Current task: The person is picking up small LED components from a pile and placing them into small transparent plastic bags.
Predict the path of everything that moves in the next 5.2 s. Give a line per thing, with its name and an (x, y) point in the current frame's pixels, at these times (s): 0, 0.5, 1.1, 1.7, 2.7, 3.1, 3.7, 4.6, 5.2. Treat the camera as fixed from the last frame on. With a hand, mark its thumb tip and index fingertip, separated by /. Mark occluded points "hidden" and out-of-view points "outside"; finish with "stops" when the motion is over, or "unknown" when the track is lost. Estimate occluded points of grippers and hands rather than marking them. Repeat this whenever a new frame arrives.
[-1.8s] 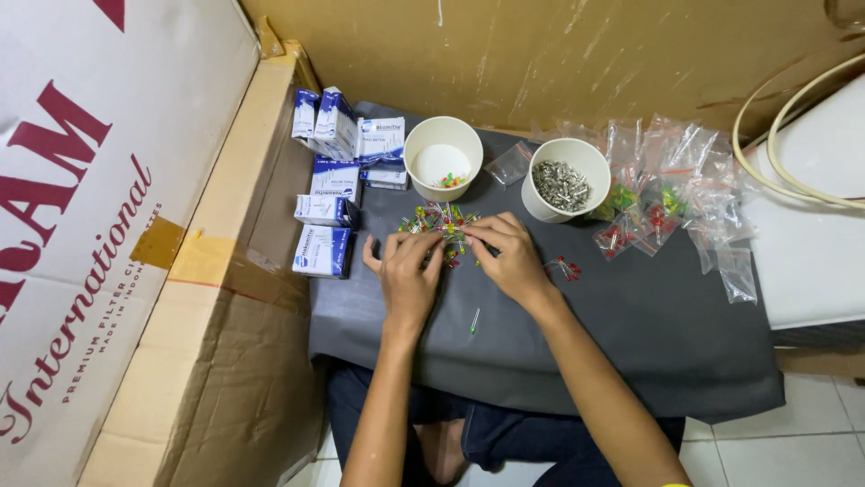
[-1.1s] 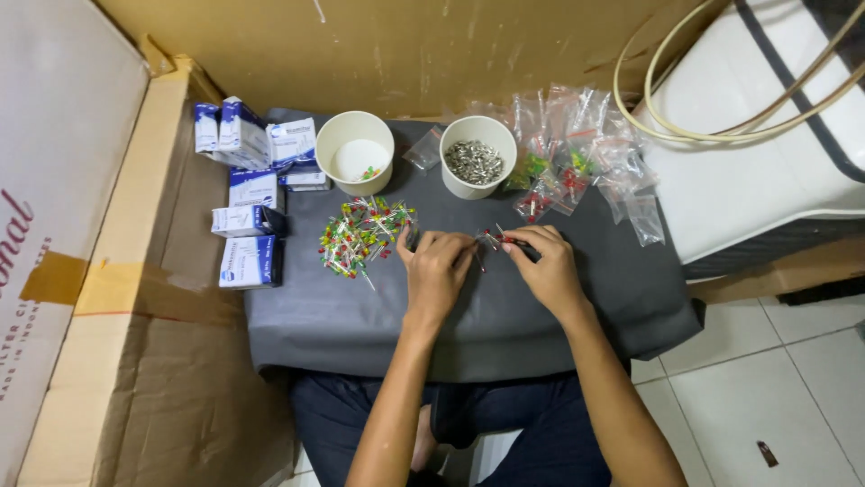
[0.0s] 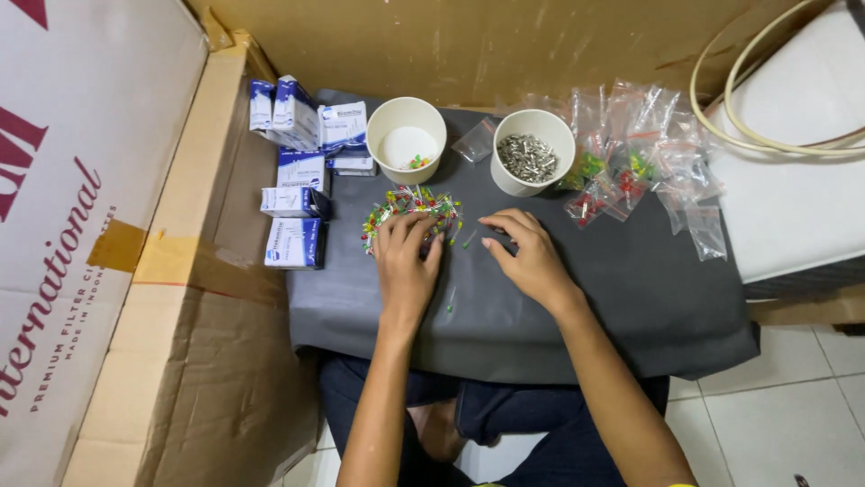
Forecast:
red LED: hidden hidden hidden hidden hidden hidden hidden (423, 234) (436, 219)
left hand: (442, 238)/(438, 223) (407, 233)/(396, 210) (402, 235)/(398, 217) (404, 238)/(401, 222) (409, 241)/(402, 224) (414, 242)/(406, 225) (416, 247)/(413, 229) (405, 235)/(402, 226) (425, 240)/(422, 237)
right hand: (488, 242)/(480, 221) (440, 230)/(425, 212) (454, 299)/(447, 290) (446, 288)/(453, 287) (436, 232)/(434, 228) (434, 227)/(433, 214) (438, 218)/(437, 214) (432, 232)/(429, 227) (438, 221)/(436, 215)

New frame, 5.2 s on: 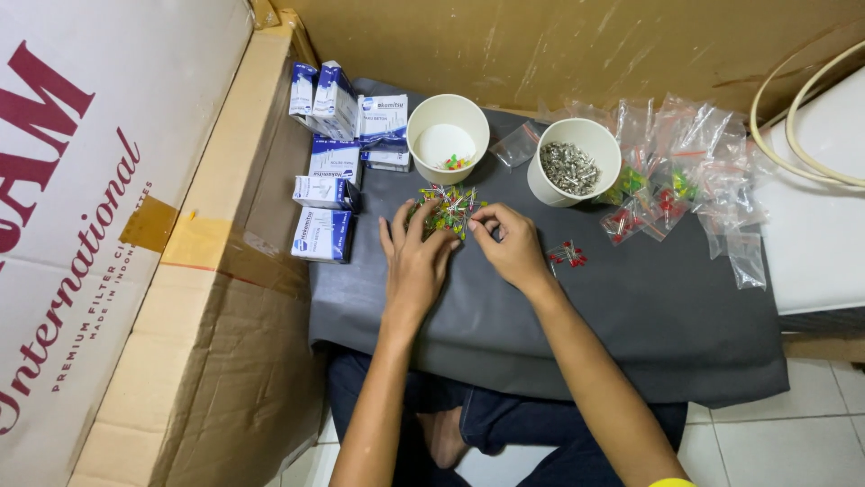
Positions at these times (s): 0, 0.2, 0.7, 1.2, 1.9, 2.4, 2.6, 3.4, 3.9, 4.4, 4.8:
red LED: (472, 223) (472, 223) (487, 243) (581, 256) (584, 262) hidden hidden hidden hidden hidden hidden
left hand: (460, 244)/(457, 240) (455, 241)/(454, 239) (451, 236)/(465, 230) (553, 268)/(563, 263) (558, 262)/(565, 256) (502, 249)/(511, 238) (462, 240)/(466, 228) (435, 235)/(432, 223) (432, 231)/(432, 224) (433, 227)/(431, 222) (439, 234)/(436, 215)
right hand: (473, 225)/(472, 219) (474, 226)/(473, 219) (494, 253)/(492, 244) (587, 262)/(587, 256) (590, 265)/(592, 259) (562, 253)/(565, 246) (500, 246)/(501, 231) (458, 225)/(453, 218) (469, 218)/(472, 211) (475, 215)/(474, 210) (451, 236)/(447, 219)

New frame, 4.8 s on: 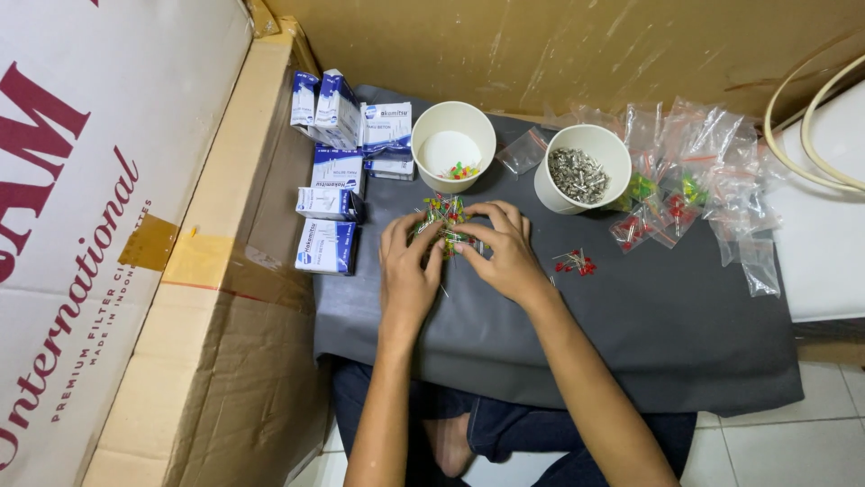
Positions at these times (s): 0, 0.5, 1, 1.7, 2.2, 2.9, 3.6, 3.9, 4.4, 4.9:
red LED: hidden hidden hidden hidden hidden hidden hidden (464, 235) (467, 232) (512, 237)
left hand: (445, 245)/(442, 225) (444, 242)/(438, 230) (448, 247)/(435, 221) (447, 248)/(444, 239) (450, 240)/(442, 227) (448, 245)/(446, 235) (452, 248)/(452, 239) (453, 246)/(452, 238) (454, 240)/(451, 238) (475, 247)/(473, 243)
right hand: (458, 246)/(453, 229) (464, 240)/(462, 236) (467, 235)/(451, 221) (466, 237)/(464, 229) (470, 233)/(470, 221) (476, 232)/(467, 226) (468, 240)/(466, 233) (469, 236)/(470, 231) (471, 235)/(470, 229) (511, 238)/(510, 229)

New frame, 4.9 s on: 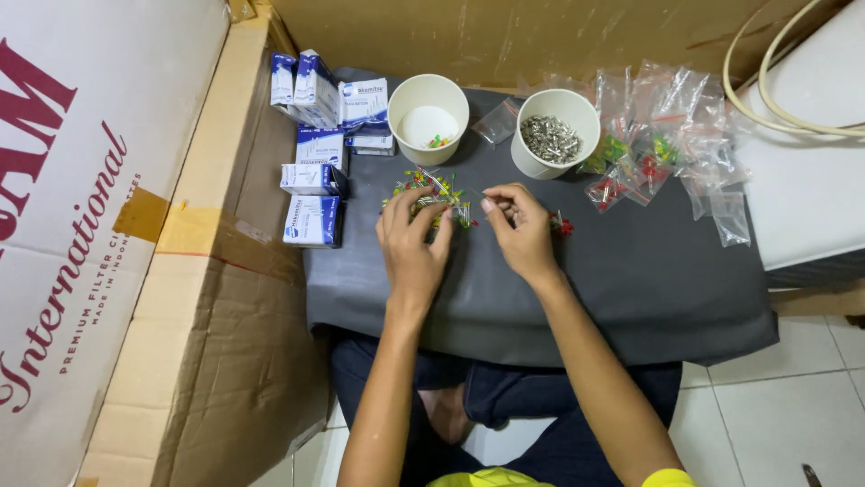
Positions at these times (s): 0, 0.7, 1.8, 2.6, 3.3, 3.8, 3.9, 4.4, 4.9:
red LED: (487, 202) (569, 229) hidden hidden hidden hidden hidden hidden hidden
left hand: (451, 211)/(448, 207) (554, 239)/(548, 228) (413, 211)/(409, 198) (419, 197)/(416, 187) (421, 201)/(418, 191) (428, 202)/(420, 194) stops
right hand: (487, 202)/(484, 194) (573, 230)/(572, 221) (461, 198)/(447, 191) (440, 193)/(431, 192) (436, 199)/(430, 191) (438, 188)/(436, 190) stops

